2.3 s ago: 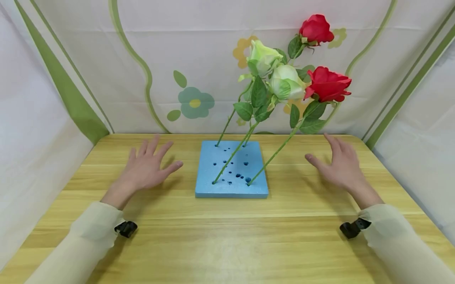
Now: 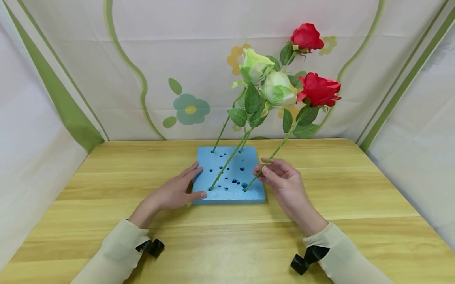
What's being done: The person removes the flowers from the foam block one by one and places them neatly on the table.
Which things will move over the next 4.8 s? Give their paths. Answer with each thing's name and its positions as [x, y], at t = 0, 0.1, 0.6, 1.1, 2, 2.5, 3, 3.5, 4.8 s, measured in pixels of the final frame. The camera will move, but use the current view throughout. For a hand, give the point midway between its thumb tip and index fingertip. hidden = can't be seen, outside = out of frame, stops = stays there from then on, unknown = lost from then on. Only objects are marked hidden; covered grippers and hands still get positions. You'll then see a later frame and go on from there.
red artificial rose: [291, 132] [291, 132] [292, 133] [308, 129] [305, 137] [290, 159] [286, 170] [285, 171] [281, 169]
right hand: [262, 165] [263, 164] [266, 165] [276, 158] [293, 154] [289, 168] [287, 175] stops

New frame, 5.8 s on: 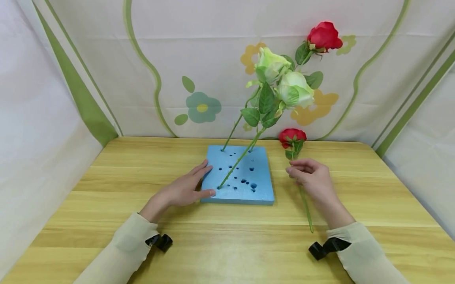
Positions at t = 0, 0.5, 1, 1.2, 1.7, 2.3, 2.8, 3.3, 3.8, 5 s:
pale green artificial rose: [261, 132] [261, 132] [262, 132] [261, 131] [263, 132] [271, 128] [281, 127] [301, 129] [314, 141] [319, 171]
right hand: [289, 166] [258, 157] [244, 156] [242, 157] [242, 154] [249, 149] [266, 137] [295, 131] [315, 138] [321, 169]

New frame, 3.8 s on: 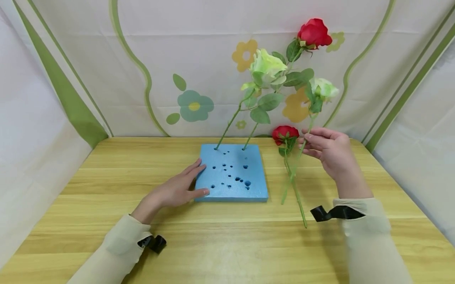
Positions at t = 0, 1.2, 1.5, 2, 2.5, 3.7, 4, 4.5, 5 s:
pale green artificial rose: [306, 138] [312, 168] stops
right hand: [306, 135] [313, 165] [313, 165] [317, 155] [310, 141] [267, 121] [262, 117] [263, 114] [265, 112]

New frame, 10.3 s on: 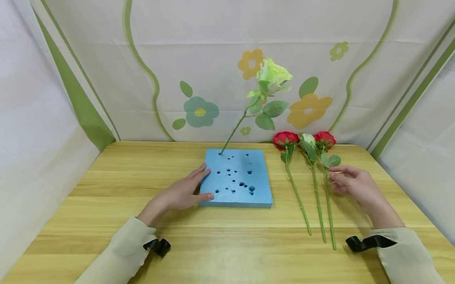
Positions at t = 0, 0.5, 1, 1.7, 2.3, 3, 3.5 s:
pale green artificial rose: [247, 108] [247, 108] [247, 108] [247, 108] [249, 109] [271, 112] [287, 127]
right hand: [330, 173] [311, 163] [268, 147] [235, 134] [230, 132] [246, 127] [267, 136]

